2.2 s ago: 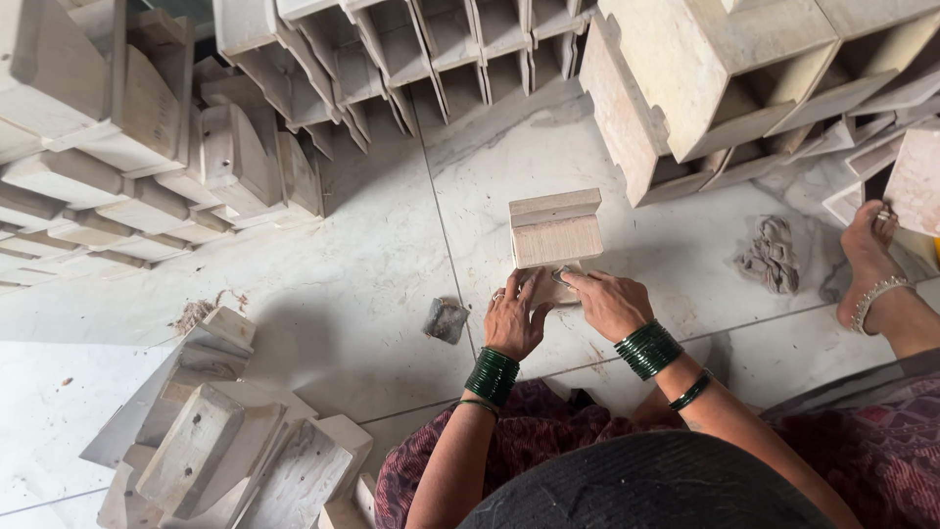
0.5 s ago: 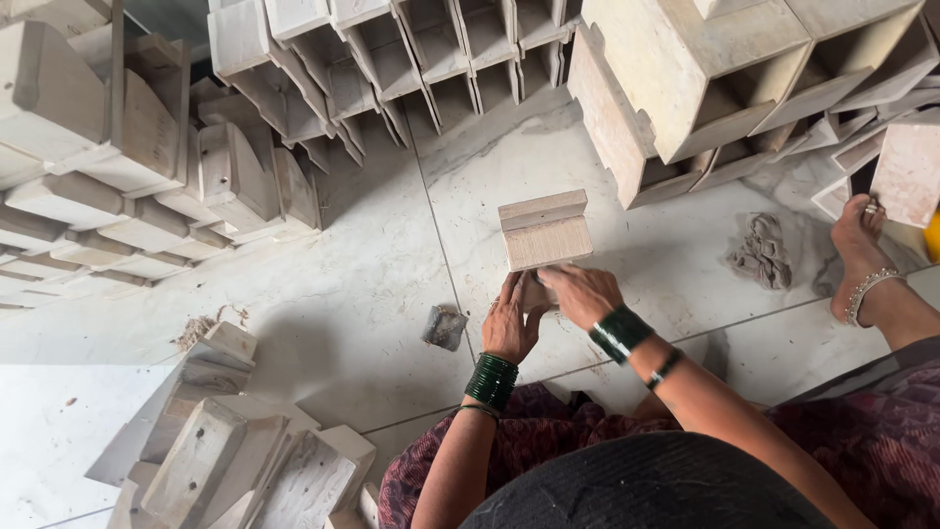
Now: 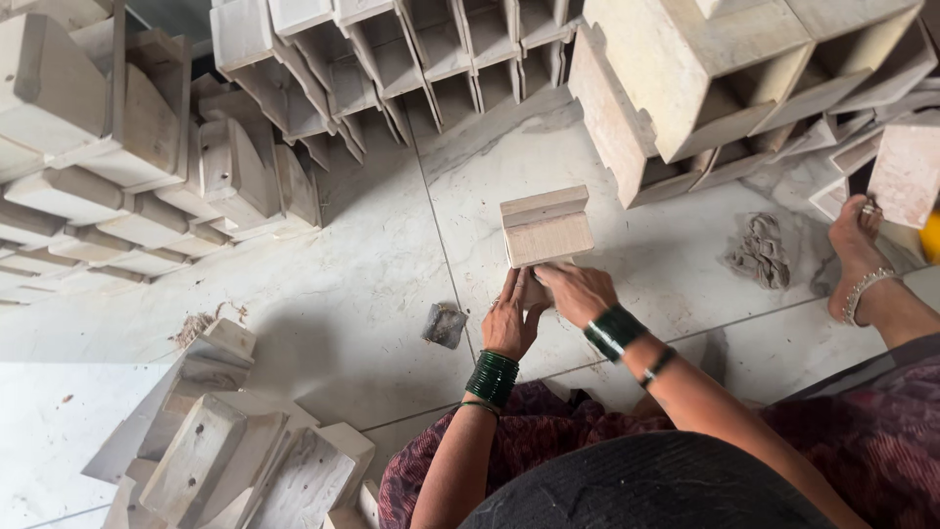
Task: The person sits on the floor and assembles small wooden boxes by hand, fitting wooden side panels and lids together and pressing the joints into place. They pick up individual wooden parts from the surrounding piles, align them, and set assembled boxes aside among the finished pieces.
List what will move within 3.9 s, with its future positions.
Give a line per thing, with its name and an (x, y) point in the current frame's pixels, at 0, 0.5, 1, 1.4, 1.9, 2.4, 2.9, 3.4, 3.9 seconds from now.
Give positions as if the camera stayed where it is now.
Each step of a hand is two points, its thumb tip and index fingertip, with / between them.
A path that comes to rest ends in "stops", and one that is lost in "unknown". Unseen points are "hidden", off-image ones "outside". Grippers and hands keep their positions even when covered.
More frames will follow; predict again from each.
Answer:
wooden holder with backboard and block: (545, 244) (550, 243) (548, 245) (551, 246) (549, 247) (542, 251) (502, 263) (466, 269) (501, 265)
folded gray sandpaper piece: (536, 273) (538, 274) (545, 277) (554, 271) (561, 268) (544, 278) (527, 288) (536, 257) (571, 283)
left hand: (545, 307)/(523, 266) (548, 306)/(516, 262) (551, 308)/(522, 267) (550, 307)/(524, 268) (542, 309)/(522, 268) (541, 310)/(518, 266) (487, 287)/(479, 266) (447, 287)/(454, 274) (481, 284)/(482, 270)
right hand: (551, 280)/(542, 273) (559, 284)/(542, 272) (564, 285)/(544, 269) (583, 282)/(559, 268) (586, 272)/(567, 262) (574, 266)/(568, 256) (543, 301)/(533, 286) (546, 261)/(537, 249) (576, 285)/(567, 266)

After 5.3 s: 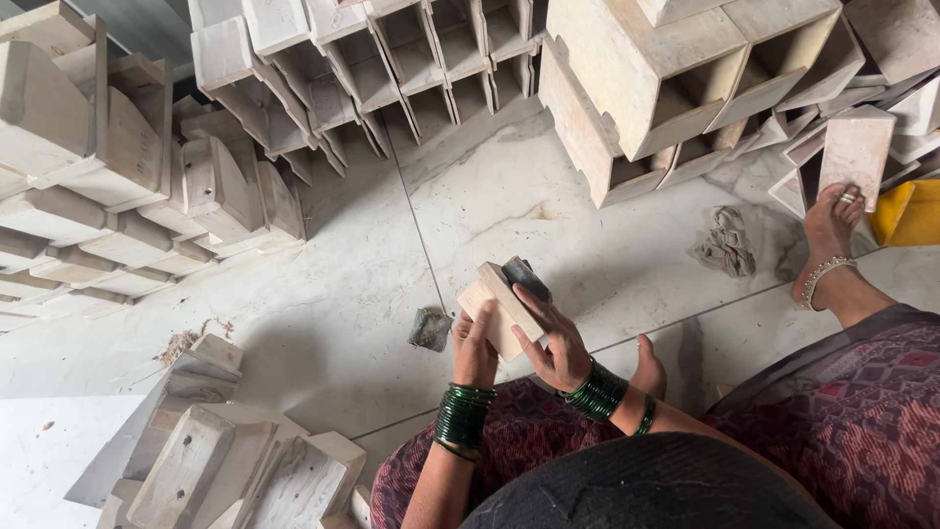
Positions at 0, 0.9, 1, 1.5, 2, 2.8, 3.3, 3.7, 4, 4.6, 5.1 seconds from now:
wooden holder with backboard and block: (499, 309) (490, 279) (494, 280) (509, 288) (512, 286) (512, 291) (515, 267) (528, 252) (527, 250) (501, 234) (476, 246)
folded gray sandpaper piece: (526, 279) (556, 268) (559, 267) (572, 262) (533, 210) (510, 216) (520, 176) (561, 198) (565, 204) (525, 179) (484, 195)
left hand: (488, 309)/(492, 297) (535, 329)/(516, 305) (544, 330)/(528, 303) (533, 313)/(525, 292) (482, 287)/(463, 276) (474, 278)/(494, 289) (467, 285)/(489, 268) (486, 294)/(496, 293) (485, 291)/(494, 289) (500, 291)/(461, 244) (469, 279)/(441, 250)
right hand: (518, 324)/(521, 284) (538, 360)/(545, 335) (565, 347)/(582, 338) (564, 286)/(566, 264) (494, 227)/(522, 197) (471, 235)/(504, 206) (502, 231)/(515, 189) (570, 242)/(561, 215) (570, 244)/(562, 227) (539, 209)/(524, 202) (502, 223)/(484, 217)

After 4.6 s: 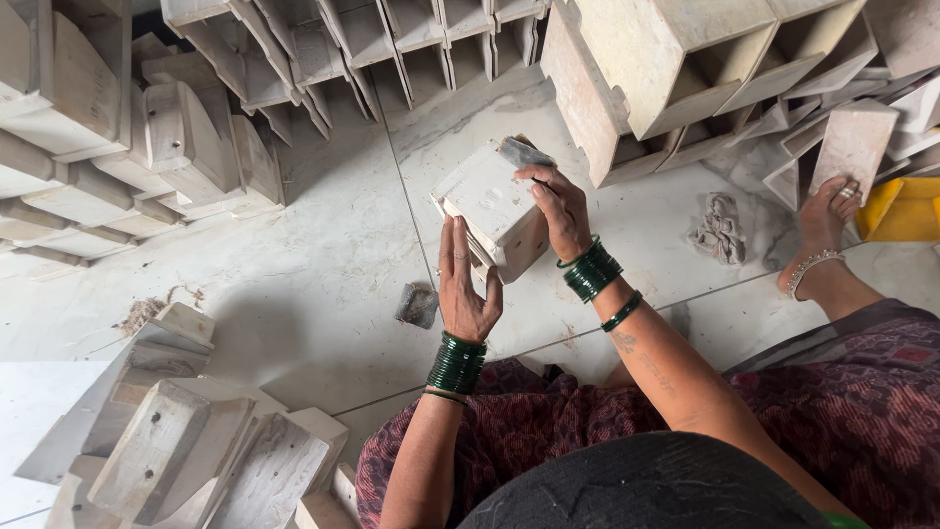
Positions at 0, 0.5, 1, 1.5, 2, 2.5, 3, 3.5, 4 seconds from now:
wooden holder with backboard and block: (496, 210) (471, 221) (483, 226) (487, 225) (494, 222) (497, 222) (499, 214) stops
folded gray sandpaper piece: (524, 153) (481, 167) (492, 154) (538, 230) hidden hidden hidden hidden hidden
left hand: (492, 269)/(454, 218) (463, 256)/(434, 223) (498, 166)/(461, 143) (494, 171)/(468, 146) (498, 172)/(475, 156) (504, 170)/(480, 154) stops
right hand: (537, 186)/(521, 177) (499, 199)/(480, 190) (511, 183)/(490, 174) (543, 236)/(541, 223) (511, 241)/(514, 223) (503, 257)/(508, 256) (487, 283)/(485, 267) (493, 261)/(505, 267) (495, 269)/(492, 259)

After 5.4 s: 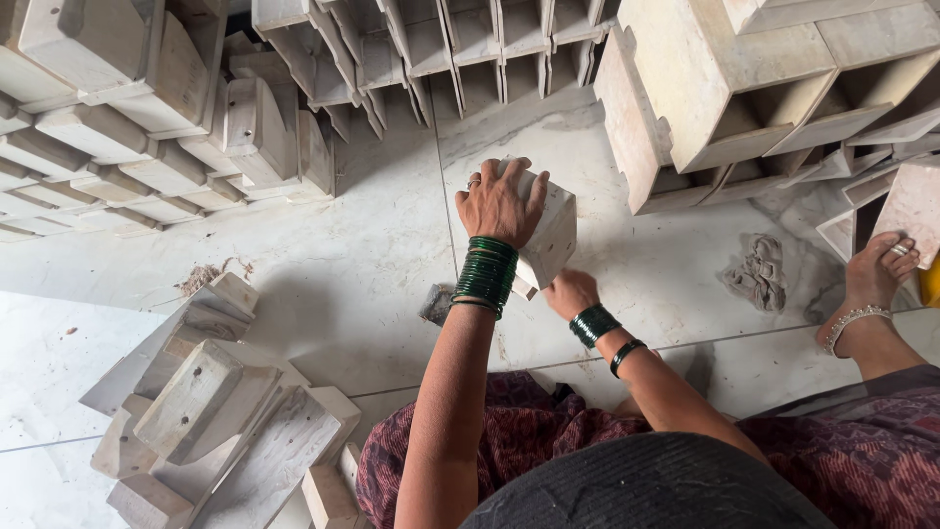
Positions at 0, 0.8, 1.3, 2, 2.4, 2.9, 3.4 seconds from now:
right hand: (534, 271)/(545, 273) (524, 280)/(521, 266) (527, 270)/(533, 266) (534, 271)/(532, 265) (527, 266)/(533, 264) (521, 283)/(525, 274) (529, 272)/(538, 265)

